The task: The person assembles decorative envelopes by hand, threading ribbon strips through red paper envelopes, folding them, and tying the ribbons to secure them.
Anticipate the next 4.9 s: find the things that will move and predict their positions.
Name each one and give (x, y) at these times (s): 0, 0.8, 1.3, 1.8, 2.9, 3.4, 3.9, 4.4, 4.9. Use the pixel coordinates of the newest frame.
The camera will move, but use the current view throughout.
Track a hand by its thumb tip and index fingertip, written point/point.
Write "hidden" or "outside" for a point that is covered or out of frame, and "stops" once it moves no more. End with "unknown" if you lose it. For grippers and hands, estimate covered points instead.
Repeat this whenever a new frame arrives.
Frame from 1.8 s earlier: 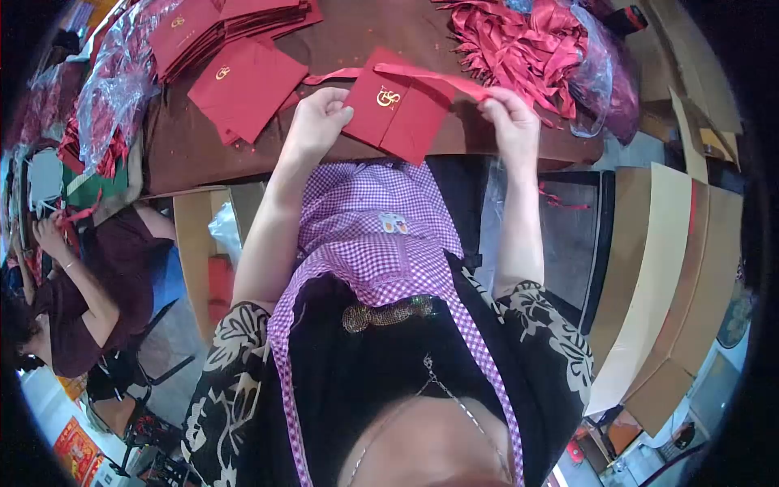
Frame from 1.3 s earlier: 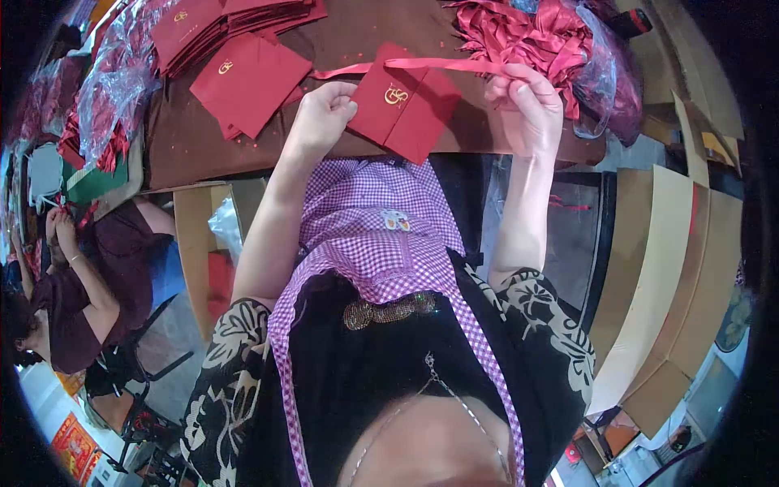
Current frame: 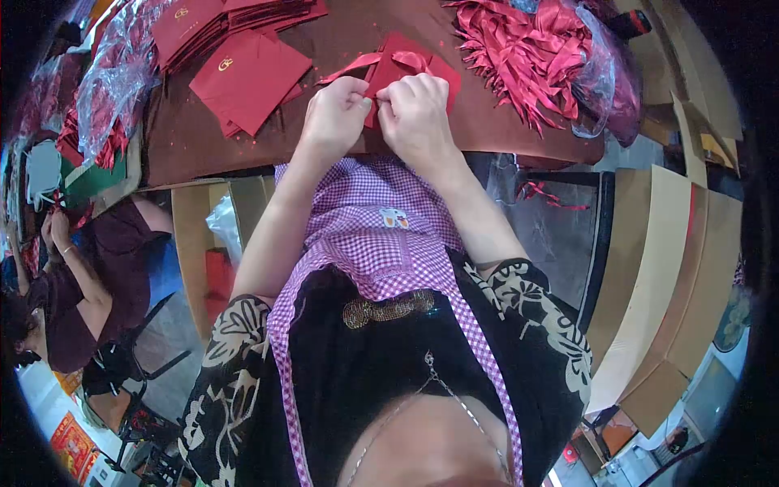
red paper envelope with gold logo: (411, 83) (415, 102) (415, 113) (410, 116) (403, 150) (401, 166) (368, 151) (364, 142) (394, 138)
red satin ribbon strip: (396, 60) (389, 65) (392, 76) (385, 71) (354, 107) (348, 92) (385, 56) (365, 49) (350, 56)
left hand: (362, 100)/(361, 88) (375, 106)/(383, 90) (380, 104)/(379, 103) (374, 112)/(377, 113) (309, 73)/(320, 74) (313, 82)/(319, 85) (320, 98)/(322, 85) (377, 113)/(380, 98) (374, 103)/(371, 87)
right hand: (385, 104)/(385, 98) (395, 107)/(397, 91) (406, 103)/(408, 101) (396, 92)/(399, 91) (410, 136)/(406, 132) (404, 111)/(397, 108) (397, 107)/(391, 89) (384, 89)/(382, 64) (386, 80)/(381, 63)

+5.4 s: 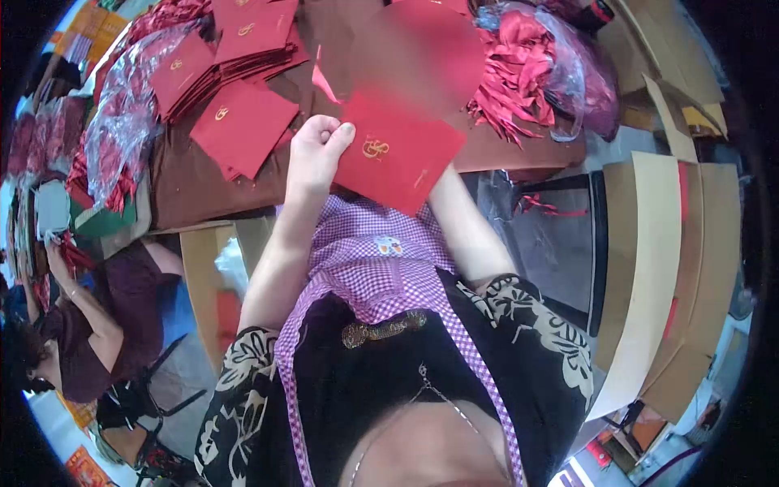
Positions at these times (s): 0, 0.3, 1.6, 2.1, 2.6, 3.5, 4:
red paper envelope with gold logo: (397, 152) (370, 145) (361, 145) (359, 145) (365, 155) (366, 166) (362, 151)
red satin ribbon strip: (323, 83) (320, 99) (324, 92) (326, 91) (326, 94) (330, 101) (332, 102)
red satin ribbon strip: hidden hidden (423, 114) (418, 109) (415, 74) (417, 98) (426, 102)
left hand: (346, 128)/(342, 130) (326, 119)/(328, 116) (333, 117)/(332, 108) (335, 117)/(331, 105) (336, 124)/(336, 109) (339, 127)/(341, 111) (340, 123)/(347, 115)
right hand: (406, 105)/(386, 95) (473, 79)/(462, 64) (362, 113)/(364, 106) (351, 110)/(360, 107) (355, 112)/(360, 104) (354, 125)/(359, 116) (358, 122)/(363, 115)

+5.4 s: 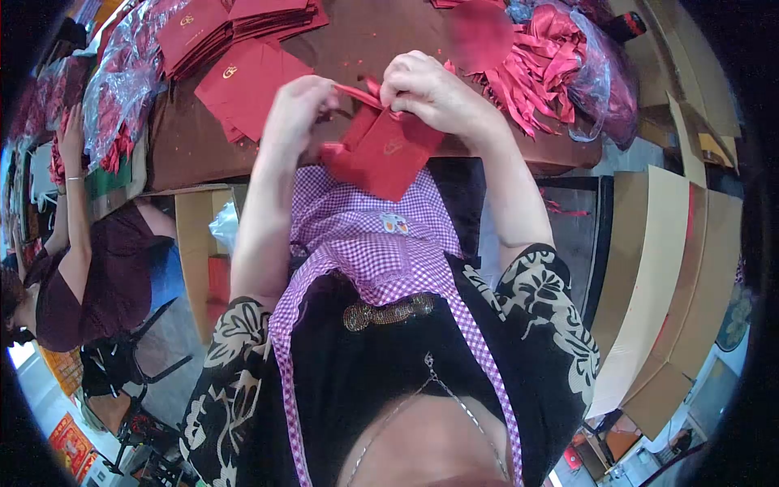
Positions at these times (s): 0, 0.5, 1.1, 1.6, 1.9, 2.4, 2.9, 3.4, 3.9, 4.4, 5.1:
red paper envelope with gold logo: (389, 146) (401, 140) (392, 129) (397, 115) (402, 106) (403, 102) (402, 98) (392, 87) (390, 104) (397, 100) (399, 110)
red satin ribbon strip: (371, 85) (373, 75) (363, 74) (363, 63) (364, 62) (364, 61) (355, 62) (355, 67) (351, 72) (354, 70) (365, 80)
red satin ribbon strip: (358, 94) (359, 90) (403, 94) (385, 83) (388, 82) (389, 84) (387, 84) (378, 79) (368, 85) (375, 83) (377, 95)
left hand: (328, 86)/(336, 89) (356, 131)/(348, 123) (344, 124)/(348, 114) (347, 112)/(355, 104) (349, 110)/(352, 102) (350, 114)/(354, 104) (355, 114)/(354, 105) (361, 119)/(367, 109) (367, 125)/(372, 117) (370, 136)/(378, 124) (371, 138)/(374, 139)
right hand: (395, 103)/(391, 99) (394, 92)/(389, 87) (438, 66)/(451, 69) (382, 118)/(378, 112) (375, 121)/(381, 117) (376, 122)/(384, 118) (369, 126)/(380, 121) (381, 125)/(383, 121) (384, 129)/(391, 125) (386, 134)/(395, 133) (388, 155)/(389, 145)

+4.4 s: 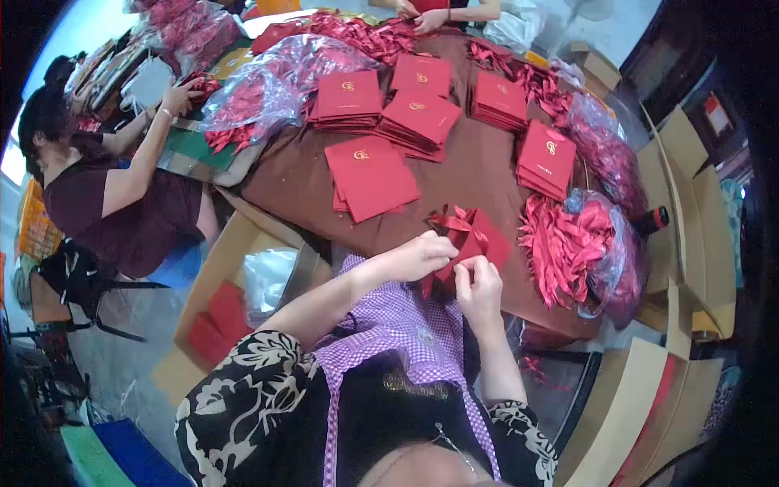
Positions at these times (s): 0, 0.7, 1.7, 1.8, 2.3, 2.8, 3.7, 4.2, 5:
red paper envelope with gold logo: (475, 247) (473, 254) (457, 301) (456, 299) (479, 260) (461, 268) (609, 165) (544, 157) (552, 153)
red satin ribbon strip: (456, 213) (460, 224) (446, 243) (441, 240) (465, 210) (446, 223) hidden hidden hidden
red satin ribbon strip: (466, 229) (464, 238) (454, 270) (450, 265) (461, 234) (445, 250) hidden hidden hidden
left hand: (445, 264)/(453, 258) (445, 265)/(446, 267) (432, 259)/(440, 244) (442, 269)/(449, 252) (447, 242)/(455, 231) (446, 208)/(450, 223) (424, 220)/(426, 221) (430, 236)/(428, 238) (428, 236)/(428, 236)
right hand: (458, 267)/(464, 269) (453, 282)/(458, 275) (465, 267)/(466, 265) (465, 261)/(465, 257) (500, 279)/(495, 261) (485, 283)/(480, 265) (616, 174)/(618, 162) (527, 176)/(535, 155) (568, 153)/(573, 142)

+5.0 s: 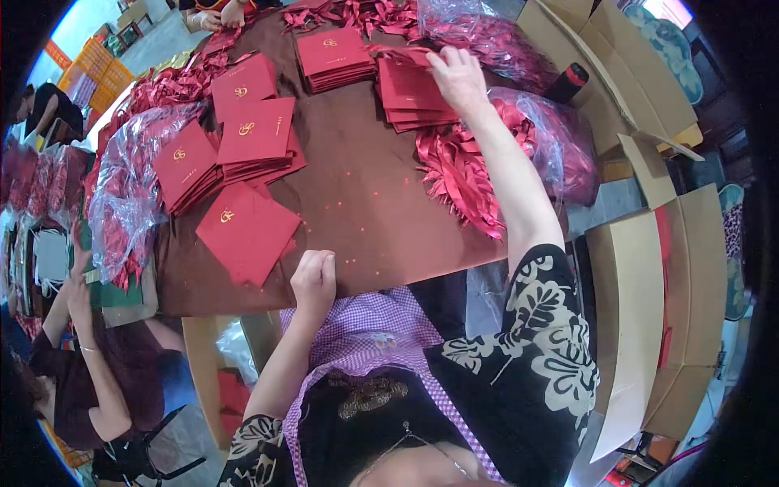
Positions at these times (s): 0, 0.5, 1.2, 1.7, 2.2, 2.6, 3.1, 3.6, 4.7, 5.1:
red paper envelope with gold logo: (414, 80) (441, 45) (420, 85) (421, 91) (413, 93) stops
red paper envelope with gold logo: (248, 231) (248, 231) (248, 231) (248, 231) (248, 231) (260, 221) (275, 236) (324, 220) (316, 220) (270, 214)
left hand: (329, 257)/(329, 256) (346, 221)/(347, 215) (428, 85)/(417, 62) (429, 88)/(413, 66) (228, 157)/(227, 167) (219, 205)/(205, 200) (229, 245)/(213, 227) (280, 240)/(268, 218) (283, 223)/(271, 228) (237, 232)/(230, 238)
right hand: (433, 69)/(431, 55) (465, 63)/(461, 66) (435, 100)/(422, 111) (475, 150)/(460, 148) (433, 234)/(419, 232) (300, 249)/(293, 241) (299, 250)/(293, 245) (394, 217)/(410, 189) (493, 234)/(498, 233) (484, 229)/(490, 226)

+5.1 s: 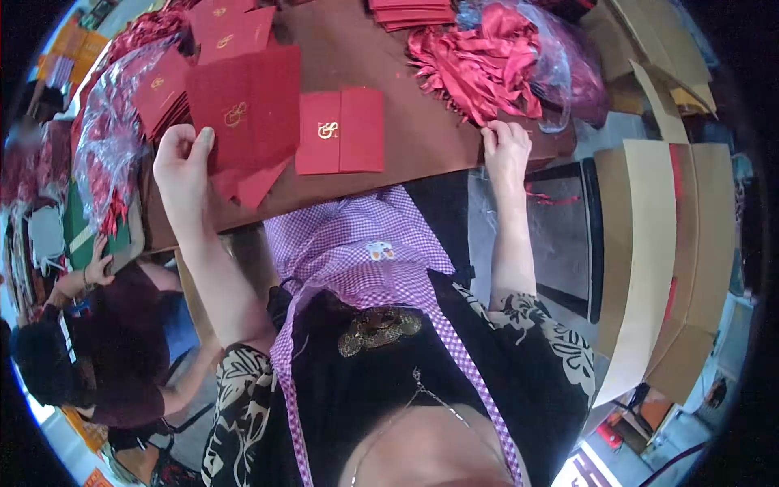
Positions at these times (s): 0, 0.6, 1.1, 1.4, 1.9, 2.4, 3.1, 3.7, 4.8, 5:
red paper envelope with gold logo: (246, 112) (365, 156) (364, 165) (363, 166) (367, 160) (365, 161) (367, 162) (359, 150) (362, 160) (362, 158)
red satin ribbon strip: hidden (498, 119) (431, 96) (415, 96) (410, 94) (411, 93) (352, 117) (413, 97) (312, 117) (321, 116)
left hand: (208, 131)/(200, 138) (331, 144)/(325, 130) (334, 142)/(325, 140) (334, 140)/(326, 137) (337, 135)/(328, 125) (337, 135)/(332, 122) (341, 139)/(329, 119) (326, 133)/(334, 117) (274, 121)/(279, 115) (311, 135)/(305, 130)
right hand: (485, 129)/(492, 125) (508, 114)/(500, 98) (424, 120)/(427, 108) (373, 125)/(367, 108) (355, 126)/(357, 123) (353, 124)/(359, 122) (348, 125)/(355, 108) (356, 122)/(358, 120) (361, 104)/(356, 101) (359, 103)/(351, 99)

